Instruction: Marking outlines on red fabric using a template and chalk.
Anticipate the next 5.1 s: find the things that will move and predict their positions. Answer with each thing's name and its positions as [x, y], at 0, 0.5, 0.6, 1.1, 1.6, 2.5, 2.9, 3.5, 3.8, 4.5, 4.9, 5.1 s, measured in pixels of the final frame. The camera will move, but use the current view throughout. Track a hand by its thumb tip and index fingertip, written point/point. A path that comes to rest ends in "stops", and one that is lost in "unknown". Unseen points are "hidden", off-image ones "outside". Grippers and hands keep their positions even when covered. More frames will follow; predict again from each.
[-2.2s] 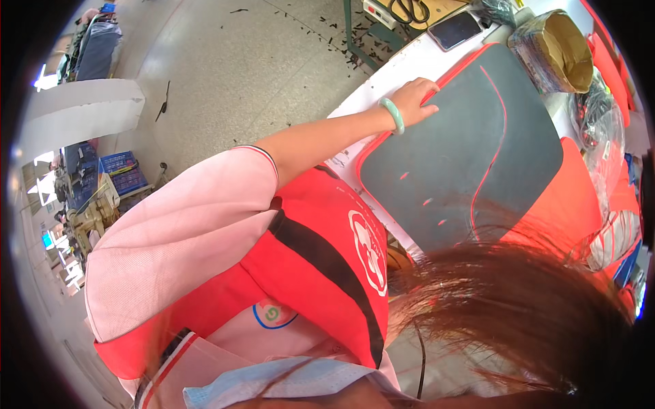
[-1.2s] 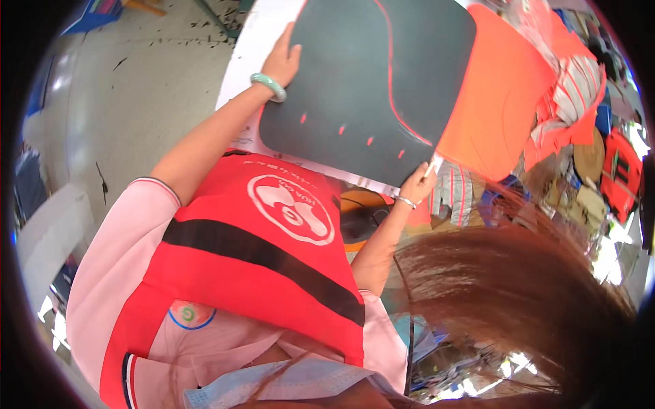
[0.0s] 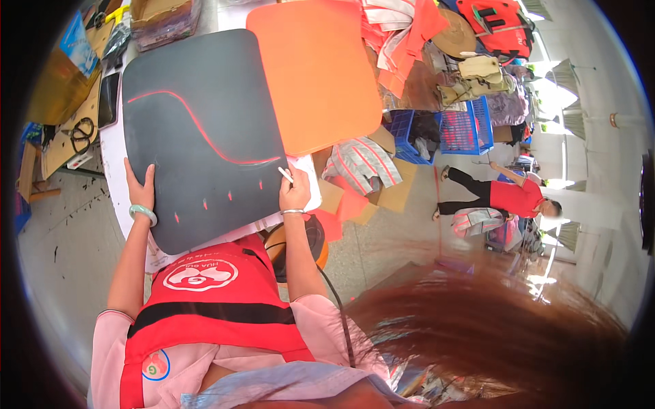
dark grey slotted template: [203, 138] [198, 140] [205, 141] [206, 147] [208, 154] [205, 152] [204, 148] [200, 148] [199, 148] [188, 142] [182, 139] [188, 134]
white chalk pencil: [286, 175] [301, 165] [313, 181] [281, 190] [287, 190] [257, 203] [234, 209] [229, 218] [236, 210] [203, 230] [262, 135] [269, 130]
right hand: [288, 172]/[290, 164] [298, 169]/[302, 158] [307, 170]/[300, 164] [275, 184]/[273, 185] [272, 183]/[271, 188] [241, 200]/[241, 199] [218, 208]/[217, 205] [216, 212]/[212, 210] [217, 210]/[213, 206] [187, 225]/[181, 220] [255, 145]/[251, 138] [285, 130]/[289, 120]

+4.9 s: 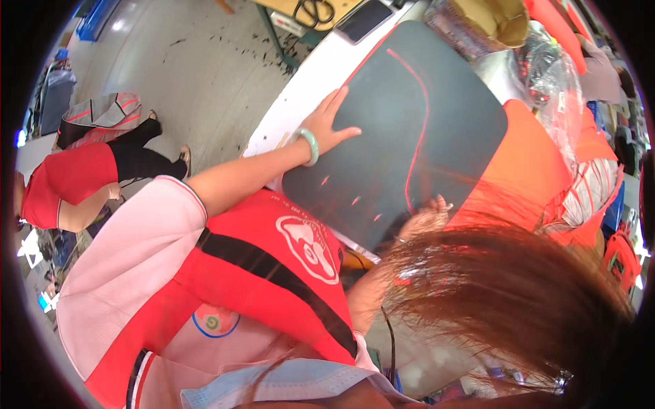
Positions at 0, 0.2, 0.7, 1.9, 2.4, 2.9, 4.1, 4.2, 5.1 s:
dark grey slotted template: [399, 138] [404, 139] [405, 138] [380, 124] [384, 122] [400, 132] [405, 138] [403, 139] [393, 145]
white chalk pencil: [443, 210] [449, 211] [462, 213] [460, 197] [458, 191] [541, 254] hidden hidden [435, 221]
red fabric panel: hidden hidden hidden [461, 177] [463, 179] [506, 210] [511, 167] stops
left hand: [359, 135]/[348, 91] [358, 134]/[343, 88] [356, 131]/[342, 87] [309, 82]/[313, 60] [307, 83]/[313, 62] [323, 97]/[327, 75] [336, 112]/[333, 86] [343, 112]/[344, 87] [339, 105]/[338, 81]
right hand: [432, 210]/[434, 201] [455, 223]/[463, 219] [454, 216]/[462, 215] [452, 201]/[457, 204] [454, 196]/[452, 203] [541, 253]/[541, 252] [509, 219]/[515, 217] [497, 205]/[504, 201] [433, 225]/[446, 219]

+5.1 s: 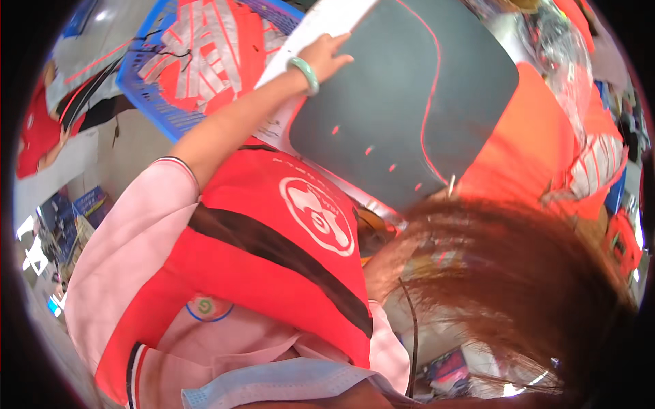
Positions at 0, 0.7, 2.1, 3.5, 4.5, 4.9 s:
dark grey slotted template: [407, 102] [410, 119] [416, 96] [409, 122] stops
white chalk pencil: [451, 186] [451, 194] hidden [448, 222] [434, 221] [438, 222]
left hand: [349, 61]/[347, 37] [354, 61]/[356, 37] [366, 66]/[360, 41] [370, 78]/[348, 38] unknown
right hand: [450, 190]/[463, 184] [449, 199]/[464, 192] [457, 198]/[469, 192] [455, 216]/[444, 204] [432, 206]/[426, 202] [436, 206]/[427, 206]

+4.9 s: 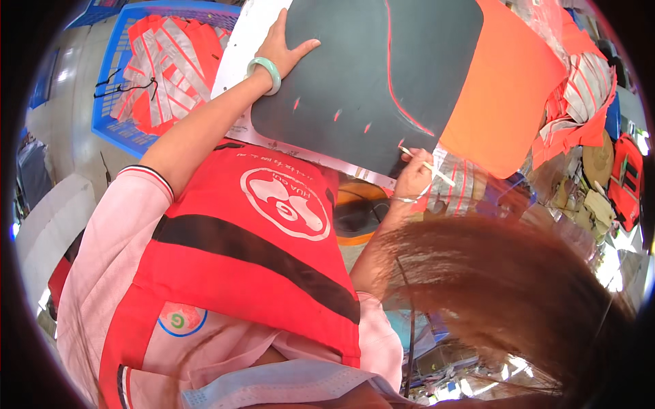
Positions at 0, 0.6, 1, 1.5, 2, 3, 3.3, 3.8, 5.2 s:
dark grey slotted template: [368, 74] [373, 71] [372, 70] [376, 64] [373, 62] [376, 69] [376, 69] [370, 49] [371, 42]
white chalk pencil: [428, 167] [390, 156] [393, 157] [366, 143] [339, 134] [444, 186] [465, 152] [447, 120] hidden
left hand: [317, 44]/[282, 11] [324, 45]/[287, 12] [323, 44]/[286, 12] [326, 44]/[290, 12] [327, 46]/[291, 12] [325, 45]/[290, 11] [320, 44]/[287, 10] outside [309, 33]/[295, 12]
right hand: [421, 151]/[412, 153] [382, 140]/[381, 136] [381, 141]/[379, 136] [354, 126]/[354, 125] [324, 122]/[322, 117] [440, 169]/[433, 164] [453, 155]/[453, 151] [443, 129]/[454, 123] [447, 127]/[456, 124]

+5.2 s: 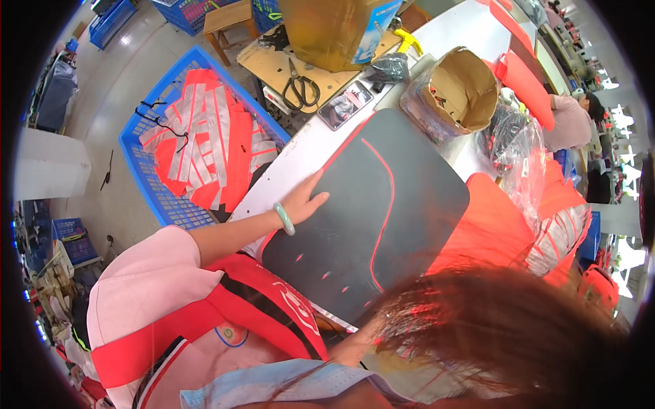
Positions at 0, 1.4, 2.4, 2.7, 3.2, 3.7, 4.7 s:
dark grey slotted template: [370, 215] [335, 196] [361, 211] [361, 214] [363, 219] [357, 248] [360, 242]
white chalk pencil: hidden [421, 260] [507, 283] [502, 284] [460, 293] [394, 301] [398, 297]
red fabric panel: [346, 144] [416, 248] [471, 259] [472, 255] [467, 259] stops
left hand: [327, 198]/[323, 171] [271, 157]/[278, 128] [295, 185]/[296, 156] [292, 187]/[293, 159] [306, 182]/[300, 158] [322, 189]/[317, 165] [326, 185]/[323, 163]
right hand: [410, 289]/[418, 287] [414, 265]/[422, 269] [503, 287]/[504, 288] [500, 285]/[499, 286] [476, 288]/[477, 285] [393, 303]/[403, 300] [396, 301]/[406, 296]

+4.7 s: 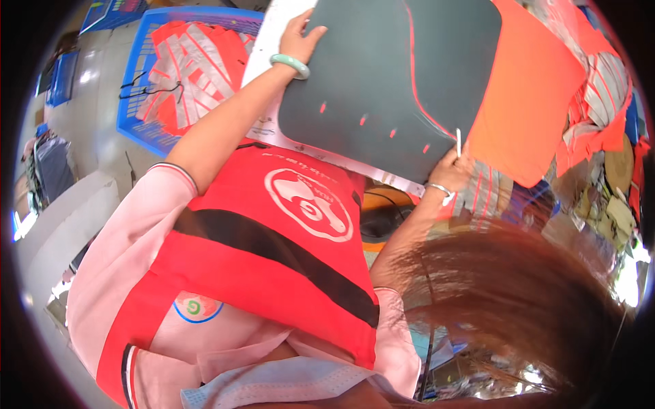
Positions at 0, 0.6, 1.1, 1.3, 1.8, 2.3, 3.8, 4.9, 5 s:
dark grey slotted template: [391, 80] [391, 58] [391, 54] [393, 52] [396, 62] [394, 61] [396, 62] [394, 77] hidden
white chalk pencil: [458, 143] [462, 142] [461, 145] [461, 147] [418, 143] [400, 141] [394, 128] [452, 176] [452, 177]
left hand: [326, 30]/[314, 12] [332, 30]/[318, 11] [343, 40]/[311, 16] [348, 41]/[313, 12] [353, 44]/[327, 11] stops
right hand: [458, 149]/[468, 141] [460, 148]/[469, 142] [459, 151]/[468, 145] [461, 153]/[469, 146] [405, 130]/[405, 127] [382, 126]/[384, 130] [377, 112]/[373, 121] [449, 159]/[439, 161] [446, 158]/[437, 160]

